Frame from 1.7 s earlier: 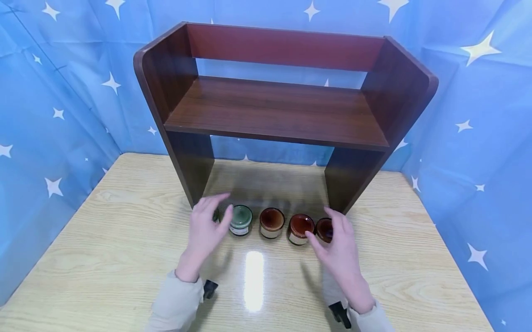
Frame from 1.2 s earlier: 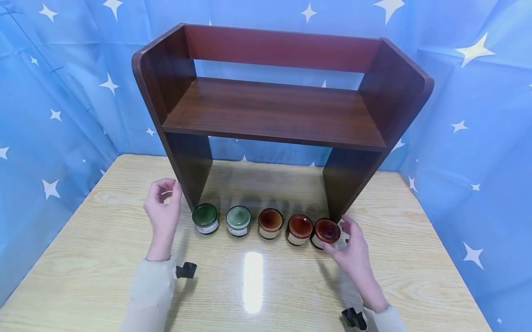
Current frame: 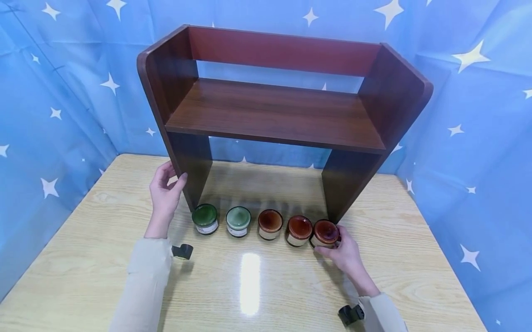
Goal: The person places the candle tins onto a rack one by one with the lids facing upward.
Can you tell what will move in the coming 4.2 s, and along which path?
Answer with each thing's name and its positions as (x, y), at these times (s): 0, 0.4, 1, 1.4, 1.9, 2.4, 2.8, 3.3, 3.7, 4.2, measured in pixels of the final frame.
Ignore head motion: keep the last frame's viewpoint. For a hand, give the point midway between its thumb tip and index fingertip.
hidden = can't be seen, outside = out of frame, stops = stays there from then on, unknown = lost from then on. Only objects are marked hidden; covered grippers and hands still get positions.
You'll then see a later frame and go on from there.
amber candle jar with black lid: (325, 234) (325, 235) (334, 235) (338, 230) (337, 215) (332, 193) (319, 168) (295, 129) (270, 109) (239, 96)
right hand: (330, 240) (331, 239) (339, 238) (342, 232) (341, 217) (336, 195) (322, 170) (297, 131) (274, 113) (247, 98)

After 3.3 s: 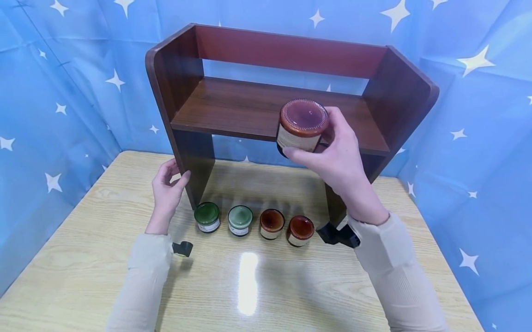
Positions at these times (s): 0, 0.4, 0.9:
amber candle jar with black lid: (302, 128) (277, 108) (247, 94)
right hand: (303, 130) (280, 113) (253, 97)

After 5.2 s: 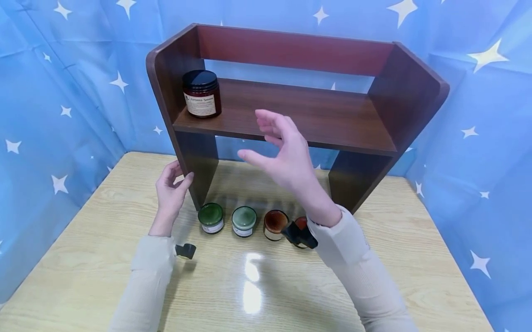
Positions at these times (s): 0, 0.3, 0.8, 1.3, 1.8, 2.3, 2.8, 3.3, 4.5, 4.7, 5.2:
amber candle jar with black lid: (302, 229) (302, 229) (302, 229) (302, 229) (302, 229) (302, 229) (308, 233) (309, 233) (325, 214) (329, 209) (335, 188)
right hand: (255, 131) (265, 153) (288, 186) (311, 208) (320, 227) (316, 235) (311, 236) (311, 236) (325, 217) (328, 209) (332, 188)

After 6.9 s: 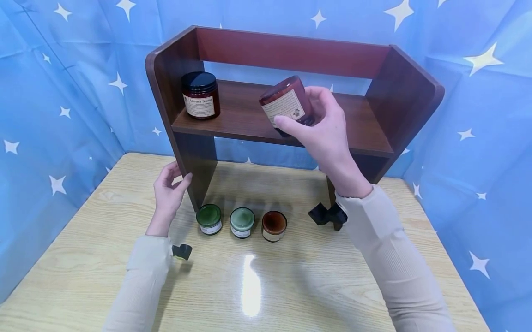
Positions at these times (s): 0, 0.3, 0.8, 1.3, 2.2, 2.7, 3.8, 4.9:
amber candle jar with black lid: (287, 105) (281, 97) (269, 90) (255, 93) (242, 96) stops
right hand: (294, 105) (290, 98) (281, 88) (264, 81) (245, 84) (245, 86) (253, 86) (275, 129)

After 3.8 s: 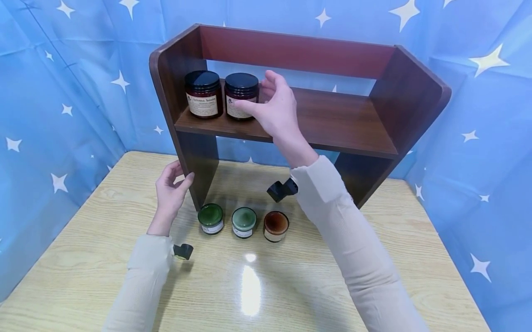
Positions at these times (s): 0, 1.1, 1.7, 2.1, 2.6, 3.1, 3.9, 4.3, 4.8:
right hand: (257, 85) (280, 129) (285, 173) (286, 194) (287, 210) (286, 221) (281, 227) stops

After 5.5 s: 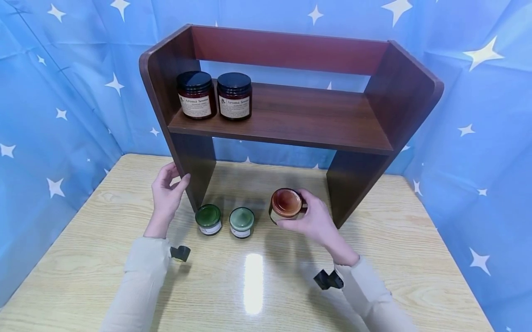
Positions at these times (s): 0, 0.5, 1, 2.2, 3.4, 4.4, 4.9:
amber candle jar with black lid: (286, 207) (296, 189) (306, 152) (298, 90) (280, 96) (273, 100) (273, 99)
right hand: (290, 209) (297, 191) (306, 154) (304, 88) (285, 89) (277, 94) (279, 93)

